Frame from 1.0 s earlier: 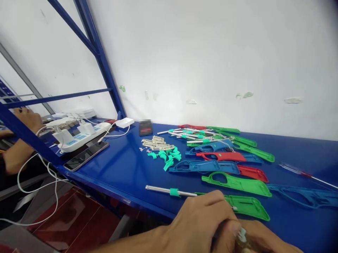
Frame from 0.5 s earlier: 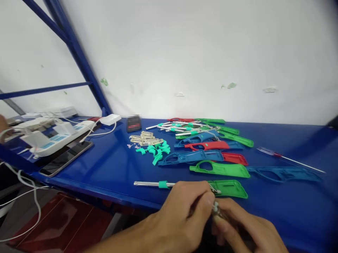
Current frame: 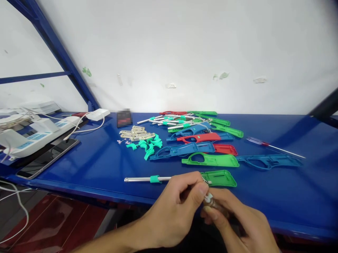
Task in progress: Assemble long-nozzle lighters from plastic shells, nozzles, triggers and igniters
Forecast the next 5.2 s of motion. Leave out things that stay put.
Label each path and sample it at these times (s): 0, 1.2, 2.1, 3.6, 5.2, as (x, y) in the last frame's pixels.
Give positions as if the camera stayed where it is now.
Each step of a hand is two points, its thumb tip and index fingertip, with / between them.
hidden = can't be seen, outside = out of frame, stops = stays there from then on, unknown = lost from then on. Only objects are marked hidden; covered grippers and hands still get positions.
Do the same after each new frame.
small translucent gas tank: (213, 203) (204, 174) (171, 134) hidden hidden
metal nozzle with teal collar and wires: (155, 179) (155, 179) (155, 179) (162, 163) hidden
left hand: (215, 182)/(203, 208) (137, 138)/(134, 147) (129, 153)/(133, 152) (178, 163)/(186, 160) (173, 104)/(171, 97)
right hand: (205, 207)/(196, 199) (193, 180)/(194, 178) (169, 136)/(173, 139) (218, 189)/(209, 173) (249, 113)/(246, 112)

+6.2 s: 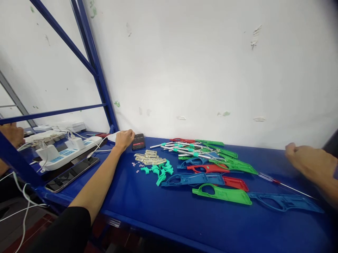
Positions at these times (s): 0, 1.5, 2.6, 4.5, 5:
right hand: (286, 153)/(296, 151) (302, 152)/(312, 150) (297, 151)/(312, 141) (291, 151)/(300, 142) (289, 151)/(299, 142)

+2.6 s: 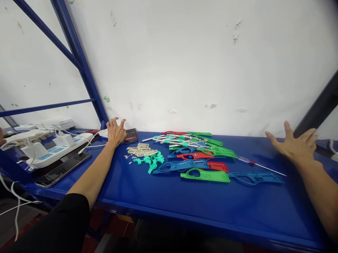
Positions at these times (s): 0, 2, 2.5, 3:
right hand: (271, 138)/(283, 128) (267, 137)/(274, 129) stops

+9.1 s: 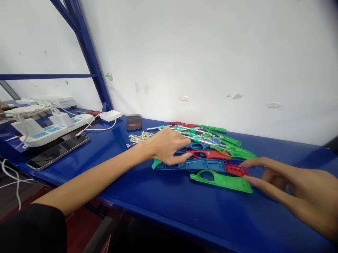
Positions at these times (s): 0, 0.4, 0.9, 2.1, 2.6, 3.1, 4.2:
light green lighter shell: (222, 181) (220, 181) (221, 191) (213, 184) (213, 184) (219, 191) (252, 160)
blue lighter shell half: (193, 166) (197, 165) (205, 164) (198, 164) (198, 164) (198, 164) (203, 171)
left hand: (191, 154)/(179, 151) (190, 171)/(182, 163) (197, 171)/(192, 163) (198, 148)/(186, 153) (190, 141)/(183, 146) (183, 139)/(177, 144) (202, 165)/(196, 163)
right hand: (250, 181)/(249, 168) (241, 192)/(233, 181) (249, 205)/(237, 190) (247, 183)/(248, 191) (247, 178)/(244, 179) (245, 192)/(252, 197) (278, 157)/(278, 159)

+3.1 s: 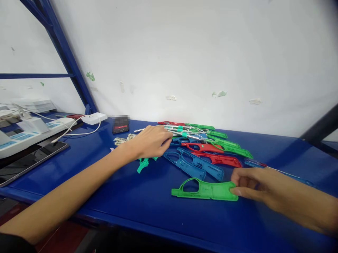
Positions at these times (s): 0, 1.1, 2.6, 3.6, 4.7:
light green lighter shell: (206, 190) (234, 158) stops
open blue lighter shell: hidden hidden (236, 192) (215, 188) (215, 188)
blue lighter shell half: (185, 165) (190, 172) hidden (194, 162) (194, 162)
left hand: (169, 139)/(164, 145) (190, 165)/(184, 164) (185, 162)/(182, 161) (180, 136)/(181, 128) (185, 139)/(186, 140)
right hand: (231, 189)/(239, 194) (260, 151)/(261, 153) (252, 202)/(236, 188) (243, 183)/(237, 179) (256, 156)/(254, 128)

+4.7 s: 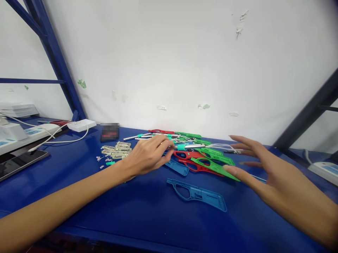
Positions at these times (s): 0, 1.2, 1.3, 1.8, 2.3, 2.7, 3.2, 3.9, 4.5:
metal nozzle with teal collar: (181, 147) (185, 158) (186, 159) (186, 160) (184, 163) stops
left hand: (171, 148)/(171, 148) (178, 160)/(182, 153) (179, 161)/(184, 155) (174, 159)/(186, 154) (184, 174)/(187, 159) (181, 163)/(184, 159) (178, 161)/(183, 159) (177, 162)/(183, 160) (180, 166)/(184, 161)
right hand: (228, 163)/(230, 139) (205, 161)/(206, 165) (206, 160)/(206, 164) (205, 161)/(204, 167) (200, 164)/(199, 170) (201, 163)/(200, 168) (199, 164)/(201, 168) (200, 166)/(203, 166) (199, 167)/(204, 167)

